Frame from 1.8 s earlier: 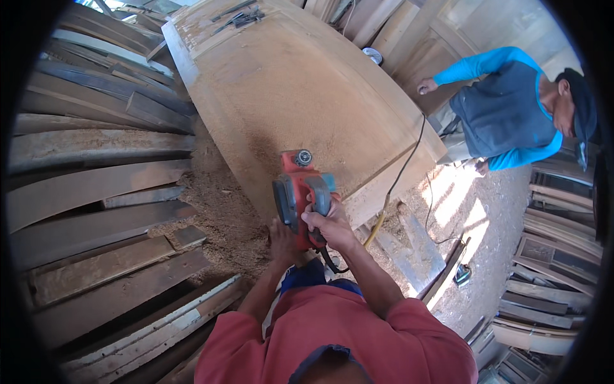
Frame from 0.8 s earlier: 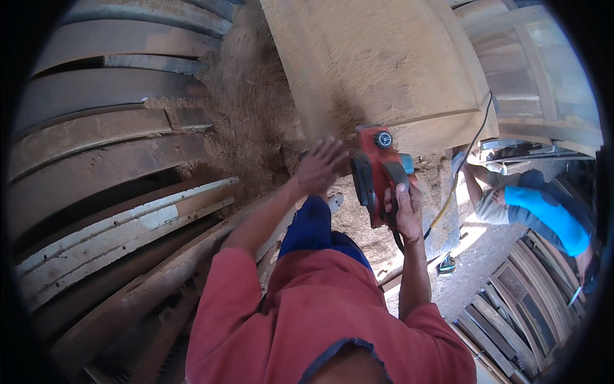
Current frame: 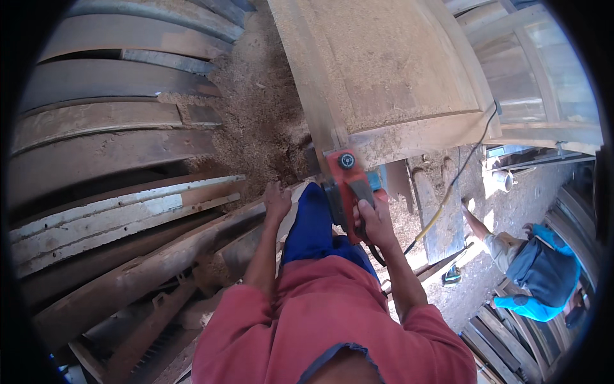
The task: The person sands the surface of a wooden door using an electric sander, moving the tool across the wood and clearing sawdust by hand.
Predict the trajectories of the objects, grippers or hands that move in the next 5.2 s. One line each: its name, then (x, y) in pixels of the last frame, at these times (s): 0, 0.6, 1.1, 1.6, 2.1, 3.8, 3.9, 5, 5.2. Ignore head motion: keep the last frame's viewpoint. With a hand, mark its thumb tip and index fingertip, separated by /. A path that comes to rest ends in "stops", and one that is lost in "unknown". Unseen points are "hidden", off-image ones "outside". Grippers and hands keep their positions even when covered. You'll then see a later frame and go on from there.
red electric planer: (351, 192) (340, 166) (320, 117) (332, 164) (332, 167) (343, 153) (340, 148) (336, 94) (347, 129)
left hand: (289, 188)/(277, 179) (294, 205)/(290, 201) (285, 201)/(281, 196) (291, 197)/(287, 193) (295, 197)/(291, 194) (292, 182)/(289, 178) (291, 180)/(289, 176) (329, 149)/(302, 132) (303, 148)/(293, 139)
right hand: (360, 200)/(355, 203) (342, 183)/(344, 186) (319, 107)/(323, 120) (333, 175)/(336, 179) (331, 184)/(338, 186) (343, 166)/(351, 170) (341, 161)/(349, 165) (345, 87)/(345, 103) (352, 139)/(352, 148)

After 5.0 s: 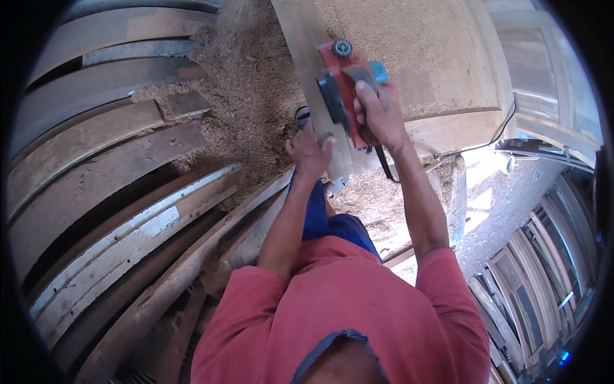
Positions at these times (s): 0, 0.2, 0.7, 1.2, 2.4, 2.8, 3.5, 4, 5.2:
red electric planer: (349, 92) (359, 133) (361, 171) (346, 122) (311, 52) (342, 179) (312, 85) outside outside
left hand: (333, 141)/(303, 121) (304, 139)/(292, 127) (296, 140)/(295, 133) (298, 141)/(297, 134) (300, 144)/(296, 134) (284, 142)/(278, 134) (288, 141)/(283, 133) stops
right hand: (361, 85)/(359, 102) (366, 147)/(363, 153) (362, 194)/(368, 192) (344, 129)/(350, 134) (313, 45)/(316, 61) (344, 209)/(350, 204) (308, 83)/(319, 91) outside outside

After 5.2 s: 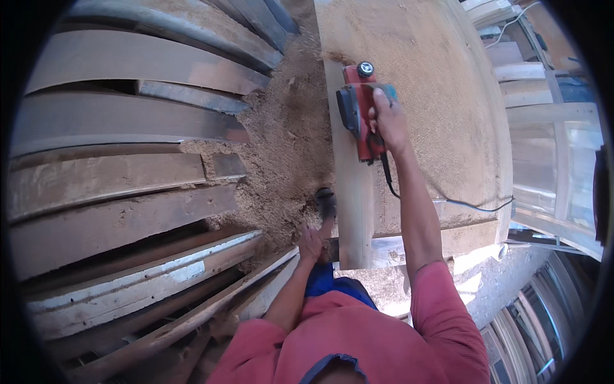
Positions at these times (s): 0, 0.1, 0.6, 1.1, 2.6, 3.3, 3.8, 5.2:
red electric planer: (365, 108) (386, 124) (421, 177) (421, 175) (420, 176) (420, 175) (418, 178) (420, 156)
left hand: (316, 227)/(309, 218) (322, 214)/(308, 204) (362, 154)/(359, 124) (350, 165)/(344, 137) unknown
right hand: (379, 93)/(372, 104) (396, 109)/(387, 120) (425, 181)/(428, 181) (423, 174)/(422, 175) (420, 159)/(413, 176) (425, 159)/(419, 180) (419, 155)/(411, 172) (426, 145)/(417, 164)

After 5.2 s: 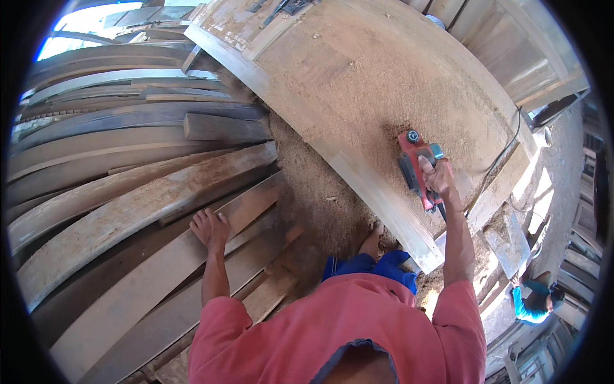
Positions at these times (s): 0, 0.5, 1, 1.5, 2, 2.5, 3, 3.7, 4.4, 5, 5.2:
red electric planer: (421, 167) (416, 169) (421, 168) (423, 168) (420, 163) (415, 159) (334, 75) (303, 69) (296, 58) (305, 63) (311, 56)
left hand: (219, 215)/(208, 213) (221, 214)/(210, 212) (225, 212)/(215, 210) (245, 209)/(236, 205) (246, 215)/(238, 211) (238, 206)/(235, 205) (215, 160)/(214, 160) (132, 119)/(115, 122) (137, 123)/(117, 124) (135, 127)/(115, 127) (137, 130)/(117, 131)
right hand: (419, 157)/(424, 172) (419, 156)/(420, 171) (423, 152)/(426, 166) (425, 140)/(429, 157) (413, 130)/(416, 142) (402, 126)/(409, 141) (335, 48)/(336, 60) (297, 51)/(305, 59) (296, 43)/(301, 49) (308, 64)/(313, 67) (310, 64)/(315, 66)

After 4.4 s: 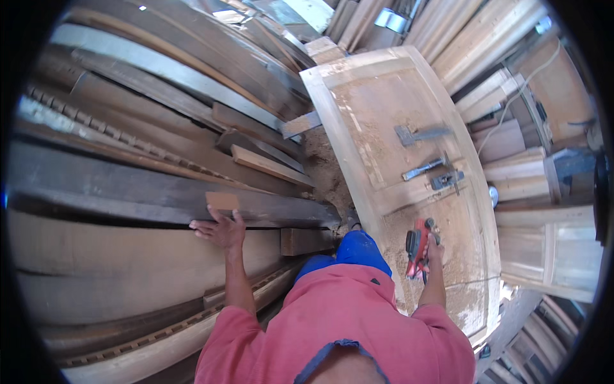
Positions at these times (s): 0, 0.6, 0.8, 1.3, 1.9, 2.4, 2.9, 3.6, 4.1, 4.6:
red electric planer: (420, 248) (413, 230) (421, 231) (420, 231) (419, 231) (420, 234) (418, 231) (413, 236) stops
left hand: (236, 210)/(208, 204) (231, 212)/(203, 205) (230, 215)/(203, 208) (224, 213)/(198, 207) (225, 214)/(199, 208) (233, 204)/(211, 202) (360, 117)/(360, 109) (394, 120)/(394, 106) stops
right hand: (429, 234)/(428, 242) (415, 235)/(417, 239) (418, 240)/(420, 243) (415, 242)/(416, 243) (416, 241)/(421, 243) (414, 244)/(416, 249) (413, 242)/(424, 240) (410, 250)/(414, 251) (410, 253)/(413, 252) (412, 250)/(417, 248)

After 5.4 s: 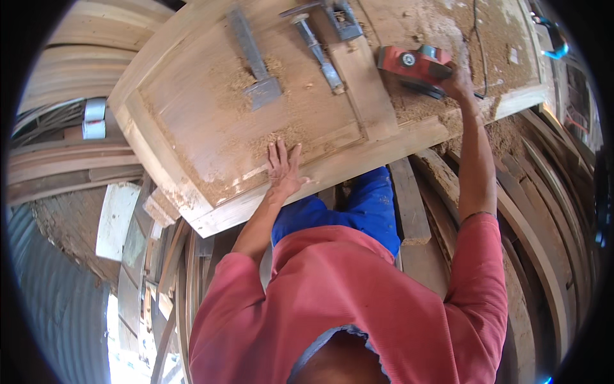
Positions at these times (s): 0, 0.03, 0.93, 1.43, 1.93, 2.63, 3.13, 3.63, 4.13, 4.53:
red electric planer: (415, 69) (414, 70) (411, 66) (406, 67) (413, 69) (414, 66) (440, 79) (465, 176) (401, 199) (404, 193)
metal chisel: (318, 53) (318, 53) (318, 53) (305, 57) (270, 22) (262, 27) stops
left hand: (309, 183)/(296, 145) (308, 182)/(297, 143) (327, 133)/(319, 104) (309, 46)/(285, 42) (305, 53)/(276, 28) (351, 153)/(339, 118) (337, 133)/(338, 99) (346, 114)/(351, 105) (187, 172)/(183, 176) (196, 199)/(195, 205)
right hand: (443, 75)/(442, 66) (442, 75)/(441, 66) (439, 74)/(438, 67) (436, 74)/(434, 67) (433, 78)/(430, 70) (429, 80)/(428, 73) (450, 108)/(449, 106) (487, 198)/(488, 171) (420, 192)/(417, 194) (423, 191)/(421, 193)

